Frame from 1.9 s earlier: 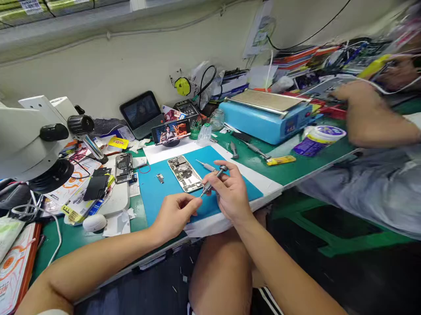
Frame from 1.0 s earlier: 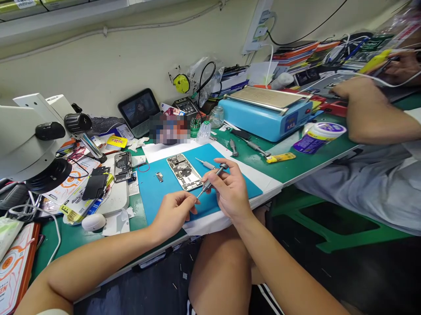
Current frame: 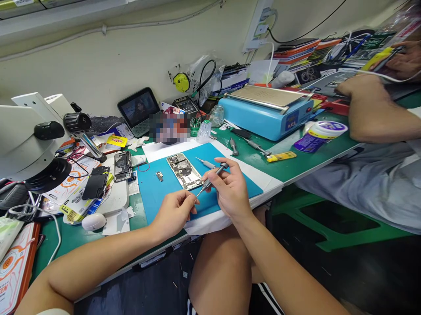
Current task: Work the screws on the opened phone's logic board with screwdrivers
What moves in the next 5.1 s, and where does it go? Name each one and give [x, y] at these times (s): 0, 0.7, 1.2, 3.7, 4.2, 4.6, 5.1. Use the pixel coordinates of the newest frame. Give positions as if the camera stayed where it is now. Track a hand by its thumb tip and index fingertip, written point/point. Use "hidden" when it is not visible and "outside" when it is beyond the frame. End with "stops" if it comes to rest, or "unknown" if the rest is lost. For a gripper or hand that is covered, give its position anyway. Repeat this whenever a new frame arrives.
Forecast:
dark gray precision screwdriver: [210, 180] [210, 179] [209, 179] [194, 164] [193, 166] [191, 166] [189, 165]
right hand: [209, 171]/[215, 161] [209, 174]/[214, 159] [207, 175]/[211, 159] [196, 171]/[189, 151] [193, 169]/[188, 164] [197, 169]/[185, 158] [196, 169]/[186, 158]

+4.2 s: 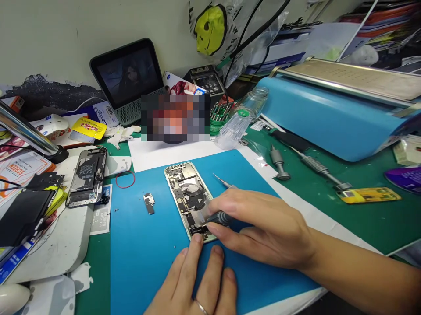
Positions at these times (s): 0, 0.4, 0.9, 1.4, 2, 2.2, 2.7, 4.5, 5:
right hand: [213, 219]/[205, 214] [222, 221]/[205, 211] [224, 229]/[208, 213] [228, 221]/[208, 215] [227, 226]/[210, 222] [223, 224]/[212, 221] [227, 232]/[208, 225] [220, 223]/[206, 218] [220, 224]/[205, 212]

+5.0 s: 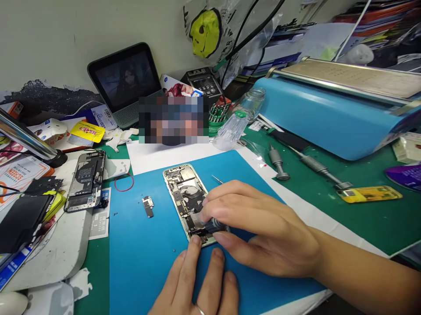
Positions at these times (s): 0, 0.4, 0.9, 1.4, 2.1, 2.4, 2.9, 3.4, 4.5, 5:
dark gray precision screwdriver: [213, 226] [222, 220] [210, 240] [219, 206] [223, 199] [220, 202] [218, 205] [217, 204] stops
right hand: [219, 228]/[202, 216] [220, 226]/[215, 208] [207, 244]/[209, 248] [210, 216]/[224, 194] [209, 206]/[224, 178] [206, 209]/[219, 181] [204, 213]/[219, 187] [204, 213]/[217, 187] [206, 214]/[207, 181] [207, 214]/[207, 179]

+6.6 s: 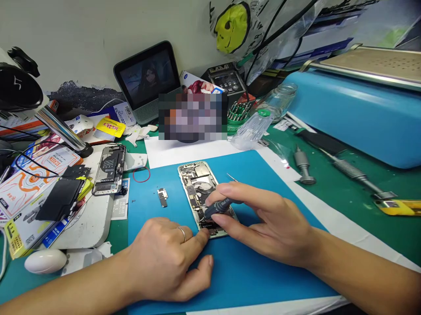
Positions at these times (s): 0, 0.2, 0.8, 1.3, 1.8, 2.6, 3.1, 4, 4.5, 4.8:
dark gray precision screwdriver: [217, 208] [215, 210] [210, 219] [208, 216] [208, 217] [209, 218] [211, 217] [208, 220] [210, 216] [210, 217]
left hand: [213, 256]/[211, 238] [212, 256]/[210, 238] [212, 253]/[207, 248] [212, 253]/[207, 250] [211, 252]/[207, 247] [209, 250]/[208, 247] [208, 247]/[203, 254] [207, 248]/[204, 255] [208, 248]/[207, 252] [207, 247]/[206, 253]
right hand: [215, 214]/[210, 191] [217, 216]/[210, 195] [220, 224]/[200, 214] [215, 221]/[202, 207] [218, 224]/[200, 208] [222, 221]/[202, 215] [221, 224]/[204, 216] [219, 227]/[204, 224] [224, 222]/[203, 221] [224, 225]/[201, 225]

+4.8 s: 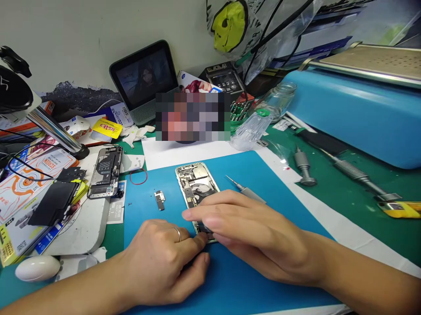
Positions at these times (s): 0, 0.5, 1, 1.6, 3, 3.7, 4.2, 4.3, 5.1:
dark gray precision screwdriver: [204, 227] [206, 226] [243, 207] [242, 164] [232, 178] stops
light silver precision screwdriver: [249, 192] [249, 192] [249, 192] [249, 192] outside hidden hidden hidden hidden
left hand: [204, 253]/[204, 258] [205, 251]/[202, 258] [205, 252]/[204, 251] [191, 228]/[203, 224] [166, 205]/[166, 255] [204, 246]/[203, 216] [190, 224]/[194, 218] [192, 225]/[197, 213] [192, 225]/[203, 214]
right hand: [222, 231]/[196, 232] [217, 231]/[195, 222] [235, 204]/[241, 203] [240, 160]/[246, 166] [251, 301]/[241, 300] [223, 229]/[222, 237] [200, 228]/[184, 213] [201, 222]/[186, 210] [234, 188]/[234, 160]

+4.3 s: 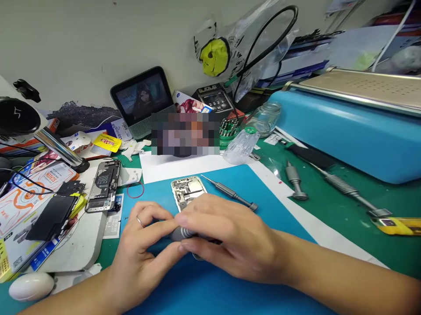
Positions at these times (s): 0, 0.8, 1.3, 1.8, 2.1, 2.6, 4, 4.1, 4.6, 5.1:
left hand: [185, 241]/[190, 229] [186, 241]/[196, 230] [188, 242]/[194, 234] [186, 239]/[192, 243] [190, 242]/[193, 242] [188, 242]/[193, 243] [192, 247]/[195, 249] [194, 250]/[196, 249] [195, 255]/[200, 248] [190, 253]/[197, 251]
right hand: [190, 240]/[173, 229] [219, 207]/[214, 183] [216, 212]/[210, 183] [218, 212]/[214, 185] [219, 215]/[211, 189] [219, 215]/[212, 189] [205, 232]/[191, 204] [203, 236]/[193, 206] [202, 247]/[184, 232] [211, 228]/[198, 207]

